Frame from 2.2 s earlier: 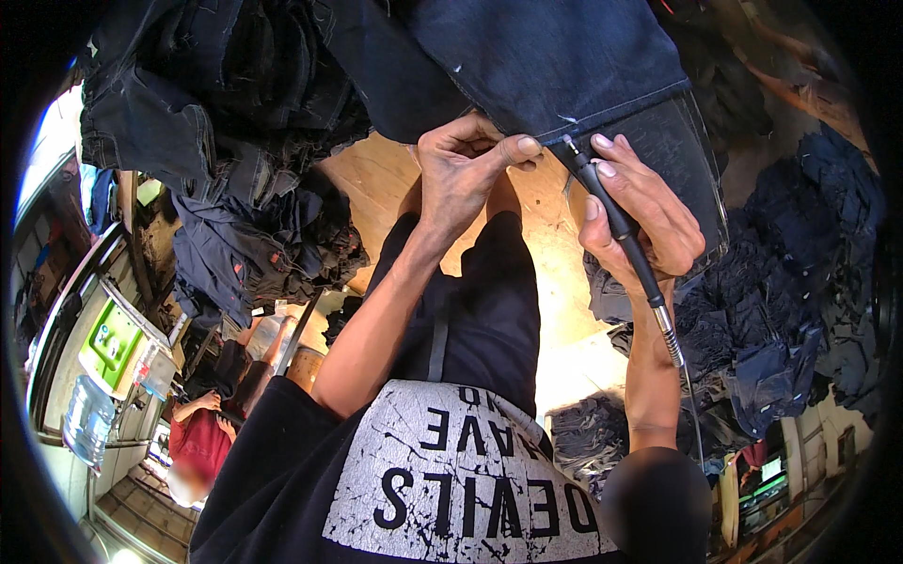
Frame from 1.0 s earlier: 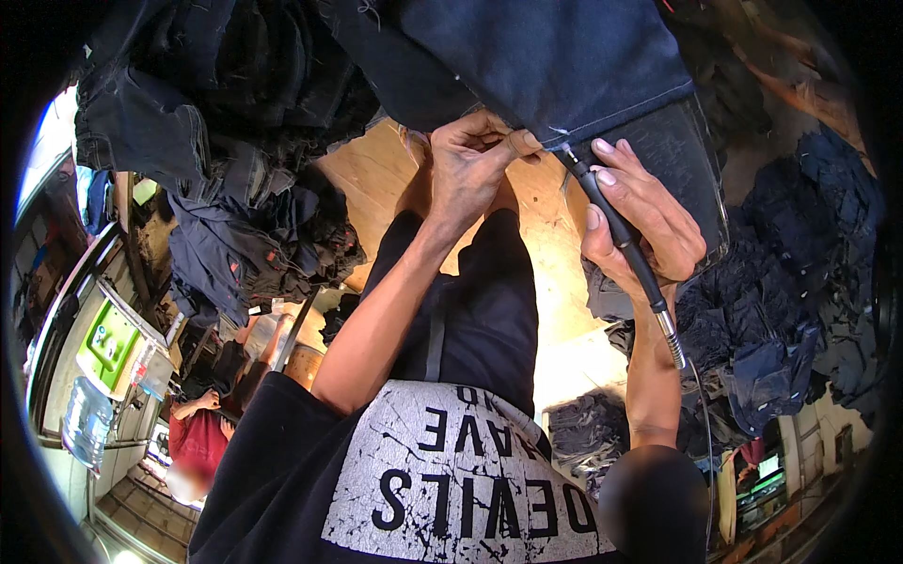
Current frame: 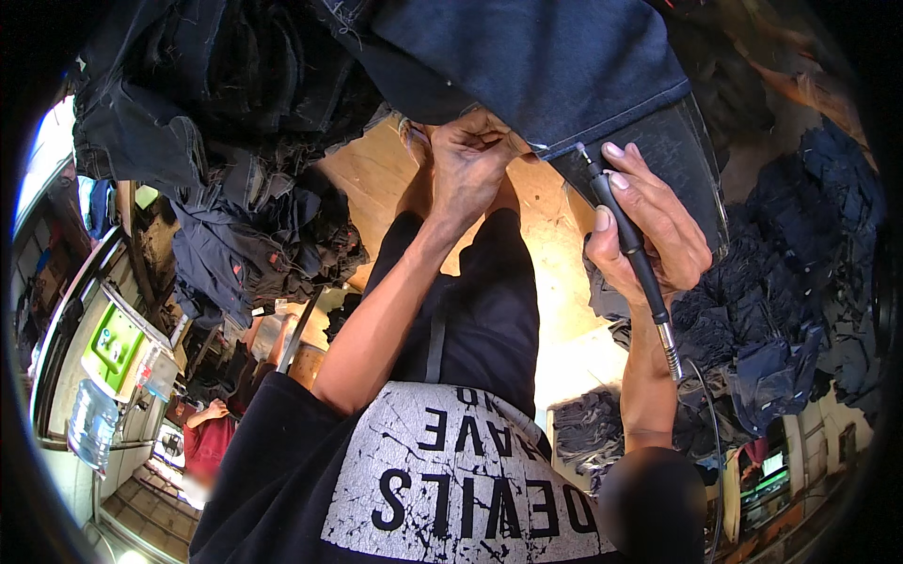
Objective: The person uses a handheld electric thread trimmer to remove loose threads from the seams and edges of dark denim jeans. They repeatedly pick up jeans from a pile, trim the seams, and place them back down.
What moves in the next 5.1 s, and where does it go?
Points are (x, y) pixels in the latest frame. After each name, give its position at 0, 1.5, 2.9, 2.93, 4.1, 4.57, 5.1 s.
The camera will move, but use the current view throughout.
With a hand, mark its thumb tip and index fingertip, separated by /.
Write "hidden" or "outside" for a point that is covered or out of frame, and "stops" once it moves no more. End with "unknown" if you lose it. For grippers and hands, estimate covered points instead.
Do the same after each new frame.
black corded pen-shaped thread trimmer: (628, 238) (646, 233) (709, 245) (723, 248) (745, 298) (708, 247) (533, 156)
dark blue denim shorts: (529, 59) (516, 61) (512, 44) (504, 34) (670, 198) (718, 135) outside
left hand: (528, 140)/(528, 136) (507, 138)/(518, 125) (541, 124)/(538, 96) (545, 120)/(542, 93) (603, 142)/(611, 122) (650, 30)/(647, 10) unknown
right hand: (605, 206)/(613, 172) (625, 199)/(638, 169) (721, 213)/(729, 174) (742, 220)/(744, 177) (751, 264)/(761, 256) (705, 226)/(732, 210) (495, 108)/(533, 84)

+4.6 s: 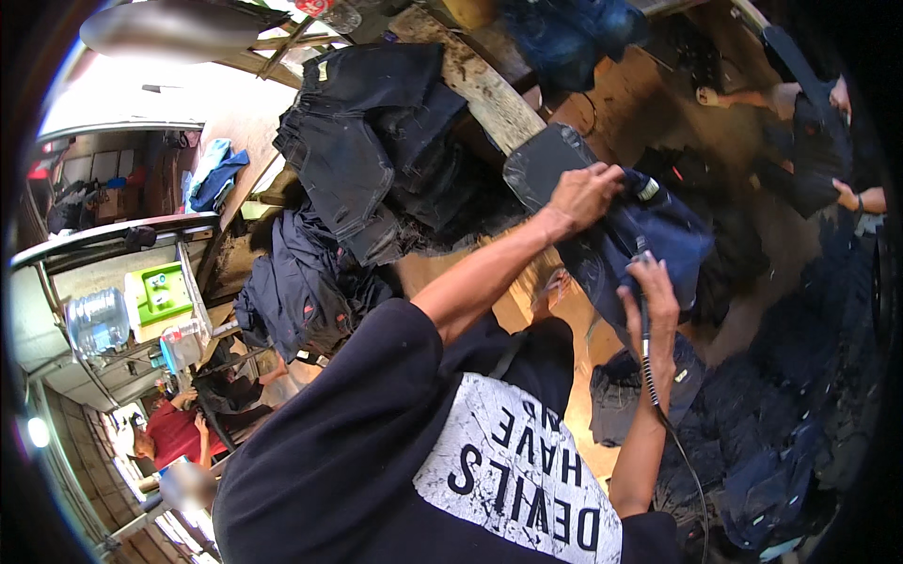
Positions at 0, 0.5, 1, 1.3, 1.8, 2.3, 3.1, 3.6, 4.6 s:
black corded pen-shaped thread trimmer: (645, 299) (556, 252) (602, 242) (620, 256) (565, 212) (551, 211) (555, 210) (556, 206) (563, 201)
dark blue denim shorts: (646, 240) (578, 174) (568, 185) (568, 180) (556, 163) (547, 159) (548, 158) (550, 155) (545, 151)
left hand: (616, 194)/(616, 184) (557, 101)/(559, 78) (577, 163)/(585, 124) (546, 191)/(536, 163) (529, 193)/(506, 154) (524, 194)/(510, 154) (529, 195)/(501, 151) (531, 196)/(501, 154) (531, 196)/(503, 159)
right hand: (644, 290)/(653, 274) (544, 229)/(561, 219) (574, 218)/(602, 202) (608, 221)/(614, 211) (547, 194)/(546, 177) (537, 201)/(535, 183) (542, 198)/(540, 180) (545, 196)/(543, 176) (552, 192)/(555, 171)

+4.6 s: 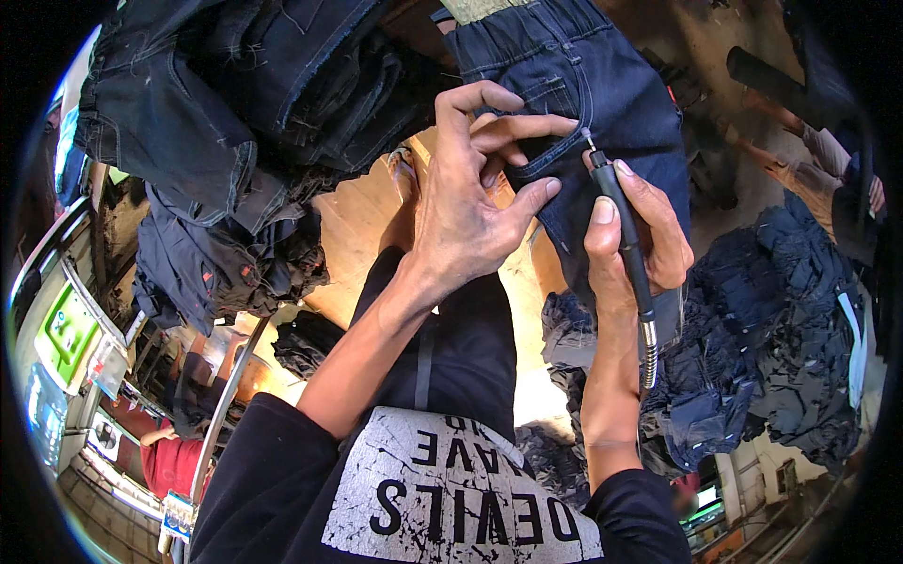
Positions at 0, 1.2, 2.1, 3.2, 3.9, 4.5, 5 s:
black corded pen-shaped thread trimmer: (626, 237) (619, 244) (631, 312) (620, 355) (626, 349) (631, 344) (640, 343)
dark blue denim shorts: (607, 113) (603, 118) (622, 144) (592, 186) (590, 185) (591, 194) (580, 173)
left hand: (551, 187)/(509, 108) (554, 188)/(511, 108) (557, 113)/(549, 8) (581, 286)/(549, 271) (574, 276)/(541, 262) (580, 285)/(562, 245) (562, 249)/(551, 234)
right hand: (602, 200)/(622, 166) (594, 206)/(608, 173) (621, 254)/(641, 245) (615, 328)/(620, 309) unknown

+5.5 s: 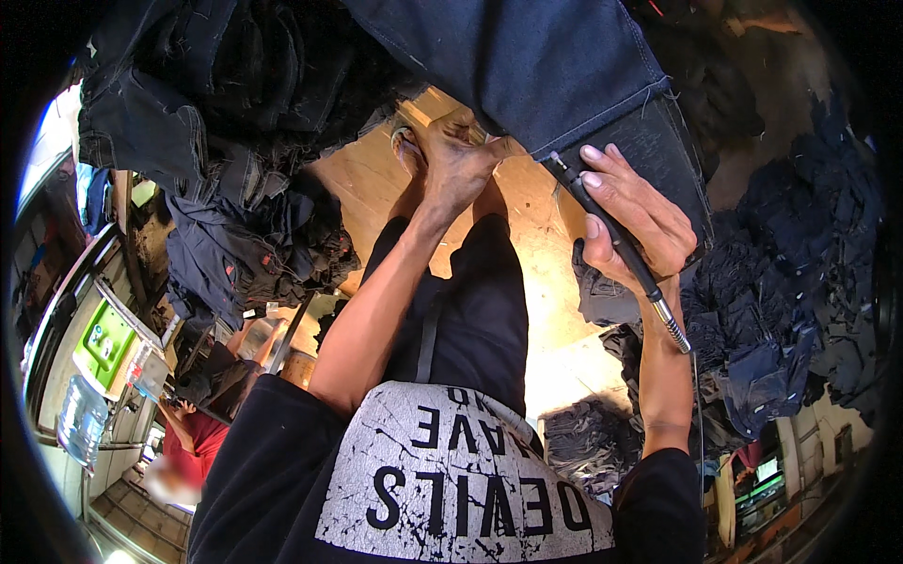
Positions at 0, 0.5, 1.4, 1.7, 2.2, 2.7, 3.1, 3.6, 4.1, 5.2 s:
black corded pen-shaped thread trimmer: (615, 235) (621, 235) (628, 231) (631, 231) (638, 229) (642, 226) (646, 226) (652, 222) (654, 218) (689, 181)
dark blue denim shorts: (519, 59) (521, 62) (516, 59) (514, 60) (512, 62) (510, 62) (509, 64) (509, 63) (510, 63) (496, 7)
left hand: (523, 140)/(511, 109) (522, 140)/(513, 113) (526, 132)/(518, 110) (531, 128)/(524, 116) (530, 120)/(520, 123) (521, 127)/(500, 143) (519, 124)/(490, 144) (527, 128)/(493, 123) (538, 127)/(516, 104) outside
right hand: (592, 206)/(588, 173) (599, 201)/(595, 170) (609, 200)/(608, 162) (613, 200)/(614, 163) (618, 196)/(621, 158) (626, 195)/(629, 157) (630, 194)/(635, 154) (636, 190)/(644, 151) (641, 188)/(649, 148) (666, 108)/(689, 96)

